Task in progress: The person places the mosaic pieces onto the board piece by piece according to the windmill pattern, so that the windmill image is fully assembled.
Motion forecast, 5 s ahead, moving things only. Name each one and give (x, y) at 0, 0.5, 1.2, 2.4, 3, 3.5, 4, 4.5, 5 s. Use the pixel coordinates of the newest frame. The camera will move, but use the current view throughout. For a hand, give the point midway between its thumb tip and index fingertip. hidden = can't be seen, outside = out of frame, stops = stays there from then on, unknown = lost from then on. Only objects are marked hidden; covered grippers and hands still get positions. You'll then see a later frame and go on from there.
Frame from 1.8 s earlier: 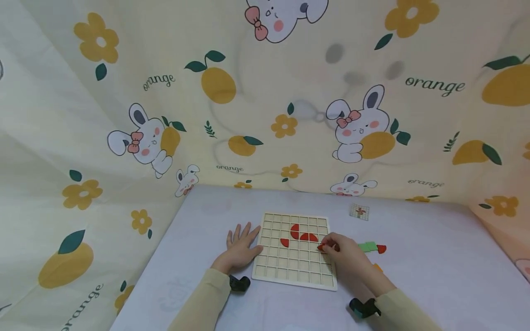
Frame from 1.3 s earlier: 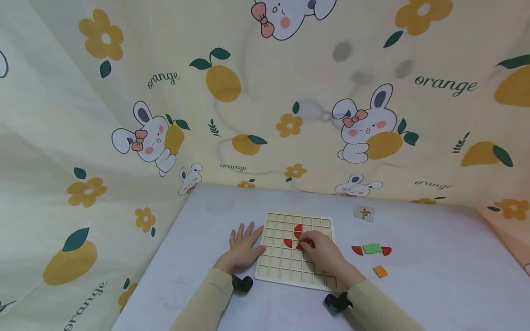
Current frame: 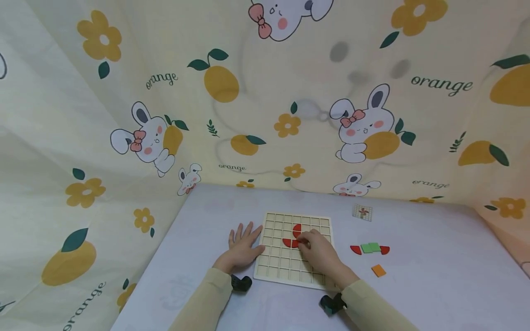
right hand: (301, 243) (301, 243) (324, 236) (360, 247) (360, 250) (361, 251) (359, 252) stops

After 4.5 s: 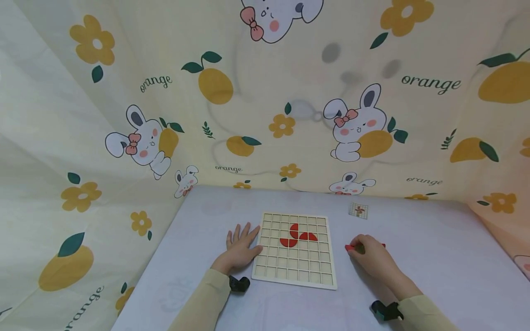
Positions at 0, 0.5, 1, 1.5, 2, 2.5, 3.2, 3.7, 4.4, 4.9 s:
red quarter-circle piece: (349, 247) (348, 248) (347, 247) (346, 243) (333, 237) (306, 239) (303, 244) stops
right hand: (354, 250) (352, 250) (350, 253) (352, 247) (338, 235) (313, 240) (307, 245) stops

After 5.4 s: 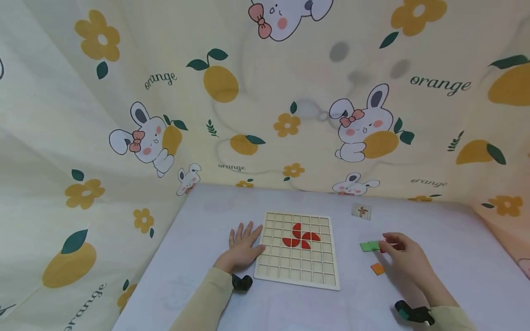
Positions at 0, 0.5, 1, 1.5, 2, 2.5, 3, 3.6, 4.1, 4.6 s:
red quarter-circle piece: (383, 249) (384, 248) (384, 247) (384, 246) (387, 247) (390, 247) (376, 243) (341, 246) (316, 252) (309, 254)
right hand: (383, 237) (392, 244) (390, 245) (389, 247) (393, 247) (399, 247) (383, 242) (349, 245) (323, 250) (316, 252)

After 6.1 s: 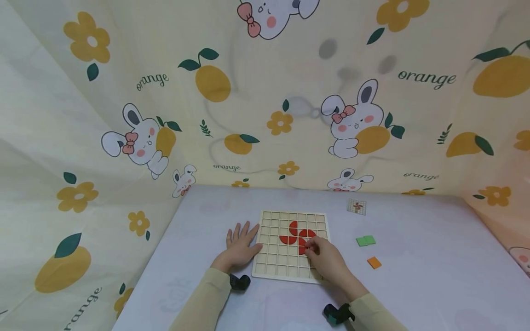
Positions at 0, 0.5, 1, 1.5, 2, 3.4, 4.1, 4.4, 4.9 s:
green square piece: (370, 240) (370, 240) (370, 240) (370, 240) (369, 240) (371, 240) (323, 240) (304, 243) (294, 249)
right hand: (309, 250) (314, 249) (359, 245) (377, 242) (373, 240) (379, 240) (331, 237) (311, 242) (300, 248)

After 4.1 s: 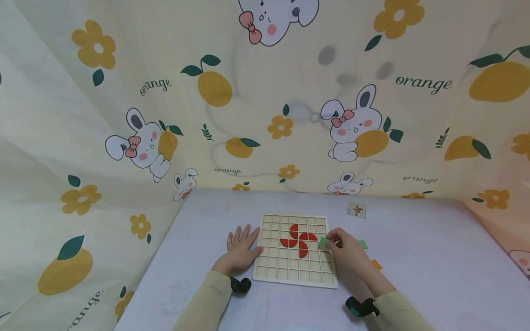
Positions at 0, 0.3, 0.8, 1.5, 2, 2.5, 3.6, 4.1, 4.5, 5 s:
green square piece: (324, 243) (305, 246) (295, 252) stops
right hand: (332, 240) (311, 244) (301, 251) (299, 253) (299, 253) (300, 253) (372, 253) (377, 261) stops

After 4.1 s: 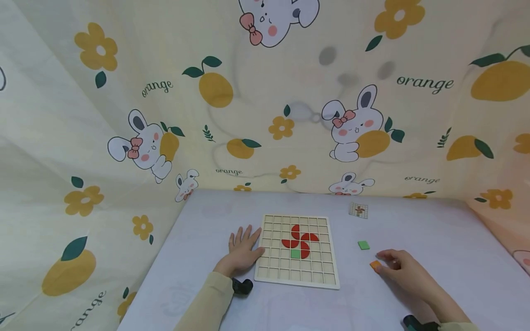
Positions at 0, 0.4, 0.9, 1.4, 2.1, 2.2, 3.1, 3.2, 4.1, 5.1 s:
orange square piece: (375, 265) (375, 263) (375, 263) (374, 264) (320, 260) (312, 261) (295, 263) stops
right hand: (379, 261) (378, 262) (379, 262) (379, 262) (328, 256) (320, 257) (302, 263) (303, 261) (363, 237) (367, 246)

